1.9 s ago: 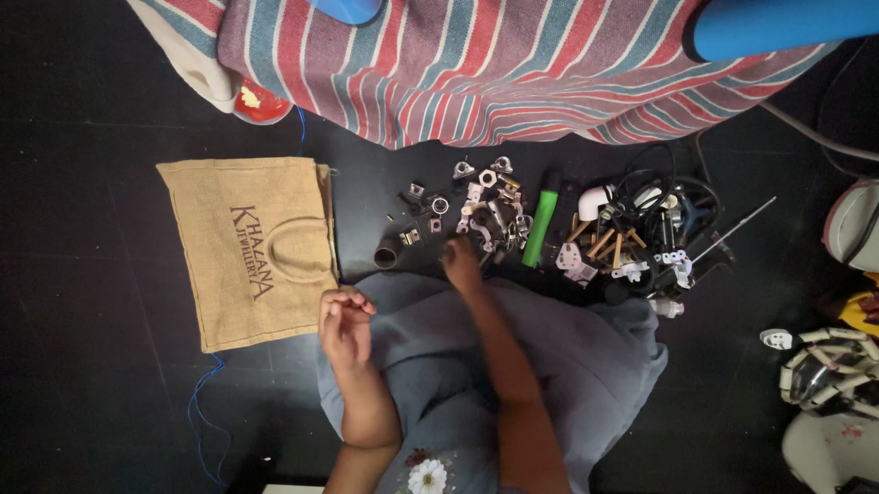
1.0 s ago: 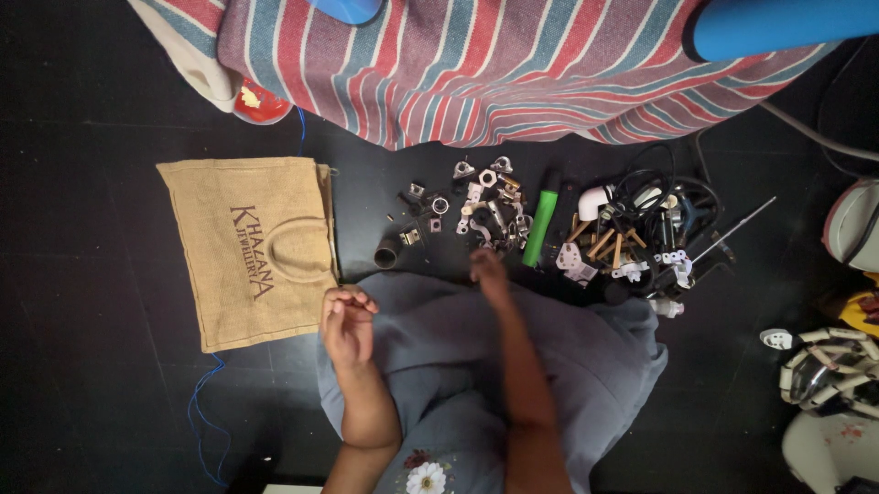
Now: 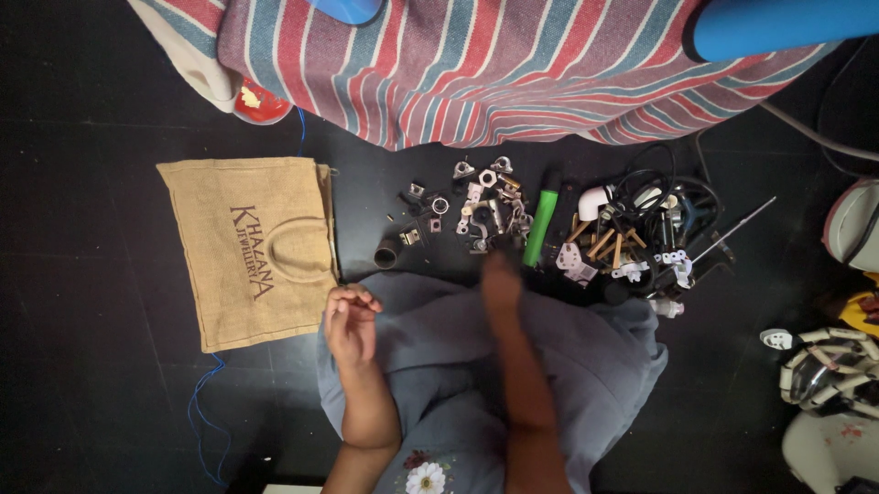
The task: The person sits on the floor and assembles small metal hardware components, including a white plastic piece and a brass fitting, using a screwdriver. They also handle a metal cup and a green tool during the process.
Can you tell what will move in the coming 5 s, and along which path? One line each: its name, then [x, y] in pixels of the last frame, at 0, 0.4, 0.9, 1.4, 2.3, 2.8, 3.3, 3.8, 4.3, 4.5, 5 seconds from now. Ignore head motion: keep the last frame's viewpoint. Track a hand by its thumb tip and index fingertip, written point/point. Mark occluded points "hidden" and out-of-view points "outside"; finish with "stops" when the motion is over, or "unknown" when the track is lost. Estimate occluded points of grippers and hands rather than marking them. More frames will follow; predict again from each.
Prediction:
right hand: [492, 263]/[497, 260] [455, 255]/[459, 252] [419, 235]/[425, 225] [429, 227]/[428, 201] [429, 221]/[431, 217] [445, 224]/[448, 217] [465, 220]/[461, 219] [438, 227]/[436, 234] [428, 218]/[435, 213] [432, 218]/[433, 214] [448, 229]/[448, 234]

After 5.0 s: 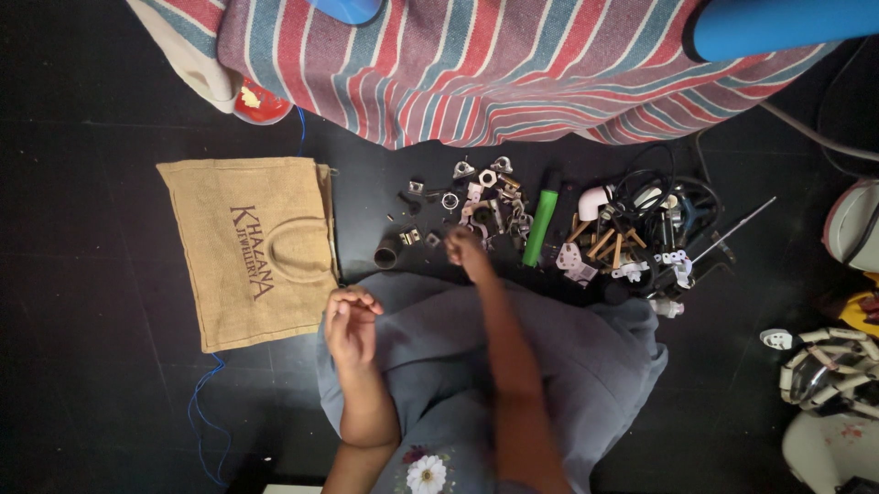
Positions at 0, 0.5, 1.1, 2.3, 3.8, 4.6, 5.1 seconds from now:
round metal cup: hidden hidden [637, 263] [474, 292] [457, 289] [472, 283] [470, 281]
black handheld metal detector: [559, 226] [559, 226] [559, 226] [559, 226] [539, 292] [529, 281] [526, 280]
left hand: [341, 305]/[354, 299] [347, 301]/[358, 294] [367, 297]/[377, 289] [451, 281]/[463, 266] [453, 277]/[448, 262] [473, 292]/[461, 261] [470, 288]/[460, 258]
right hand: [448, 230]/[448, 234] [661, 265]/[659, 263] [638, 272]/[659, 266] [508, 323]/[510, 307] [529, 314]/[536, 289] [526, 282]/[524, 271] [526, 283]/[522, 274]

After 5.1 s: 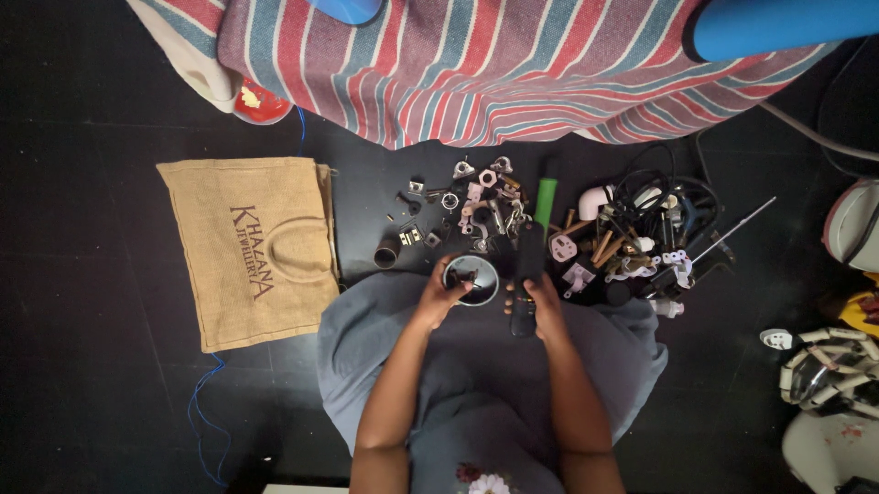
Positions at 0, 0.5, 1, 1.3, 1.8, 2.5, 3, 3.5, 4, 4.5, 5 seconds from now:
round metal cup: [471, 280] [470, 281] [455, 322] [464, 285] [463, 264] [465, 268] [466, 271] [469, 274] [466, 263] stops
black handheld metal detector: [527, 279] [526, 277] [528, 279] [526, 280] [529, 275] [528, 275] [535, 286] [546, 288] [539, 291] stops
left hand: [471, 287]/[461, 258] [471, 286]/[459, 257] [456, 321]/[444, 297] [465, 283]/[453, 263] [468, 271]/[451, 243] [463, 264]/[453, 245] [468, 265]/[460, 248] [473, 268]/[463, 251] [464, 265]/[453, 243] [461, 254]/[452, 241] [460, 257]/[452, 244]
right hand: [527, 282]/[523, 273] [534, 279]/[525, 265] [528, 283]/[523, 271] [526, 285]/[521, 271] [529, 279]/[525, 265] [528, 281]/[523, 266] [533, 287]/[530, 278] [551, 285]/[538, 277] [543, 298]/[532, 276] [538, 293]/[529, 279] [536, 292]/[529, 276]

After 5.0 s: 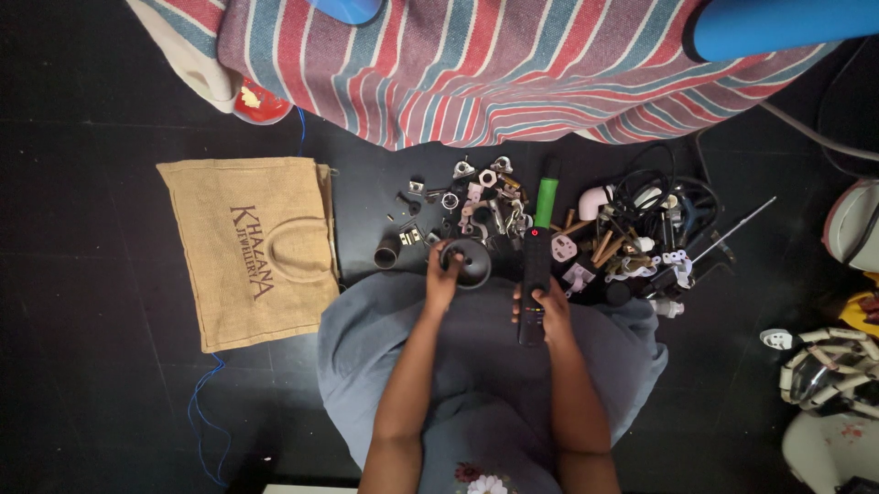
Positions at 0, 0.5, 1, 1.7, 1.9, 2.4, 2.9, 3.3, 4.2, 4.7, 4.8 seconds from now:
round metal cup: [464, 263] [432, 321] [428, 288] [398, 274] [394, 274] [413, 288] [420, 288] [425, 288] [435, 277] [443, 274] [446, 276]
black handheld metal detector: [534, 285] [534, 283] [534, 280] [552, 240] [552, 241] [552, 241] [556, 236] [556, 236] [562, 295] [555, 300] [548, 295]
left hand: [459, 256]/[452, 243] [431, 320]/[410, 296] [428, 286]/[408, 263] [389, 283]/[372, 256] [383, 279]/[366, 253] [399, 280]/[397, 260] [404, 281]/[403, 263] [410, 282]/[406, 263] [420, 270]/[418, 256] [428, 267]/[427, 256] [433, 265]/[430, 253]
right hand: [535, 291]/[529, 275] [537, 287]/[529, 273] [536, 282]/[529, 268] [520, 254]/[548, 233] [484, 252]/[494, 229] [496, 230]/[509, 208] [542, 245]/[576, 237] [550, 234]/[572, 224] [592, 287]/[574, 268] [571, 307]/[554, 273] [562, 302]/[548, 269]

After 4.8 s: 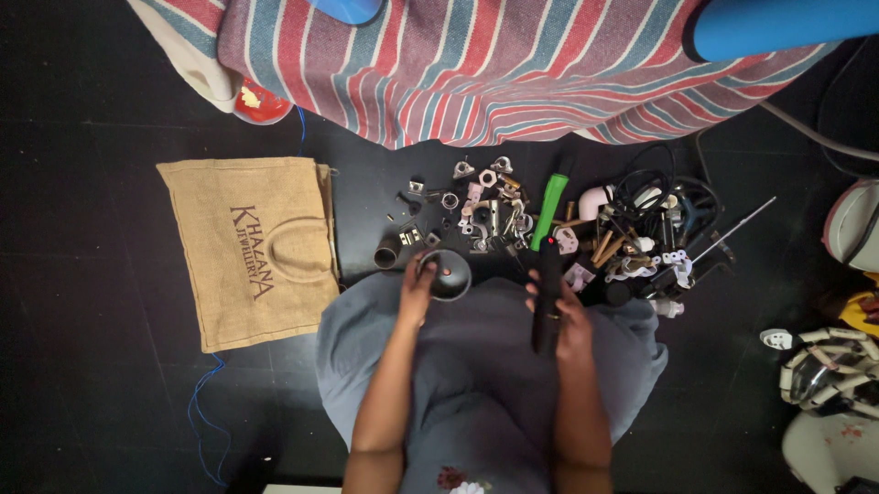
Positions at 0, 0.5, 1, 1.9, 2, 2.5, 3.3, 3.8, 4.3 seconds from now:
round metal cup: [445, 274] [463, 261] [448, 246] [434, 249] stops
black handheld metal detector: [547, 294] [530, 287] [529, 283] [565, 274] [564, 274] [559, 276] [557, 276] stops
green tool with black tip: [548, 210] [548, 210] [548, 210] [548, 210] [552, 204] [524, 206] [507, 207] [514, 204] [510, 198]
left hand: [432, 264]/[429, 252] [454, 246]/[445, 239] [438, 236]/[433, 225] [557, 245]/[555, 216] [562, 244]/[560, 216] [528, 227]/[531, 211] [534, 305]/[541, 286] [518, 261]/[531, 229] [505, 238]/[515, 215]
right hand: [561, 301]/[547, 268] [544, 290]/[530, 269] [542, 286]/[529, 268] [580, 279]/[560, 264] [579, 279]/[560, 262] [573, 281]/[554, 265] [572, 281]/[554, 266] [568, 282]/[554, 263] [565, 282]/[546, 269]

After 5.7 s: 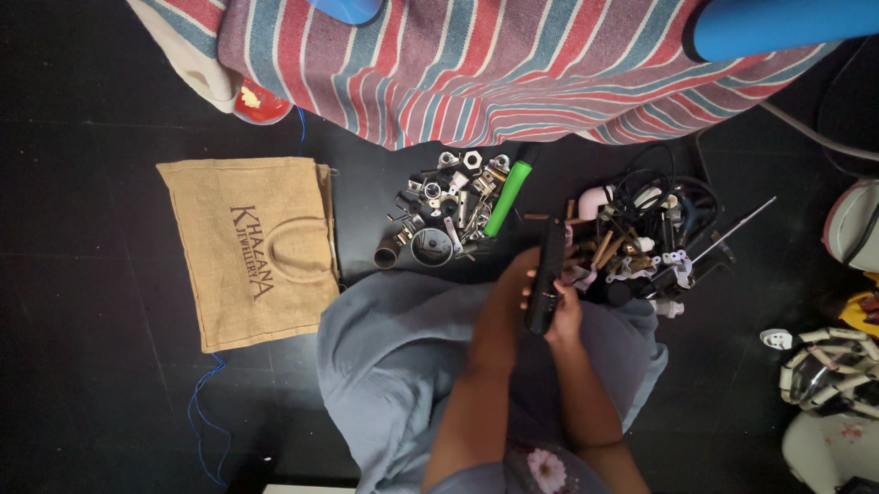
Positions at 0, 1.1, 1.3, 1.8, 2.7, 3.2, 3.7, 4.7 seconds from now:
white plastic pipe elbow: [592, 202] [592, 202] [592, 202] [578, 195] [546, 193] [531, 190] stops
left hand: [568, 267]/[576, 244] [529, 232]/[538, 209] [571, 231]/[586, 207] [554, 222]/[572, 195] [580, 237]/[587, 207] [600, 230]/[614, 198] [582, 244]/[591, 210] [556, 217]/[576, 207]

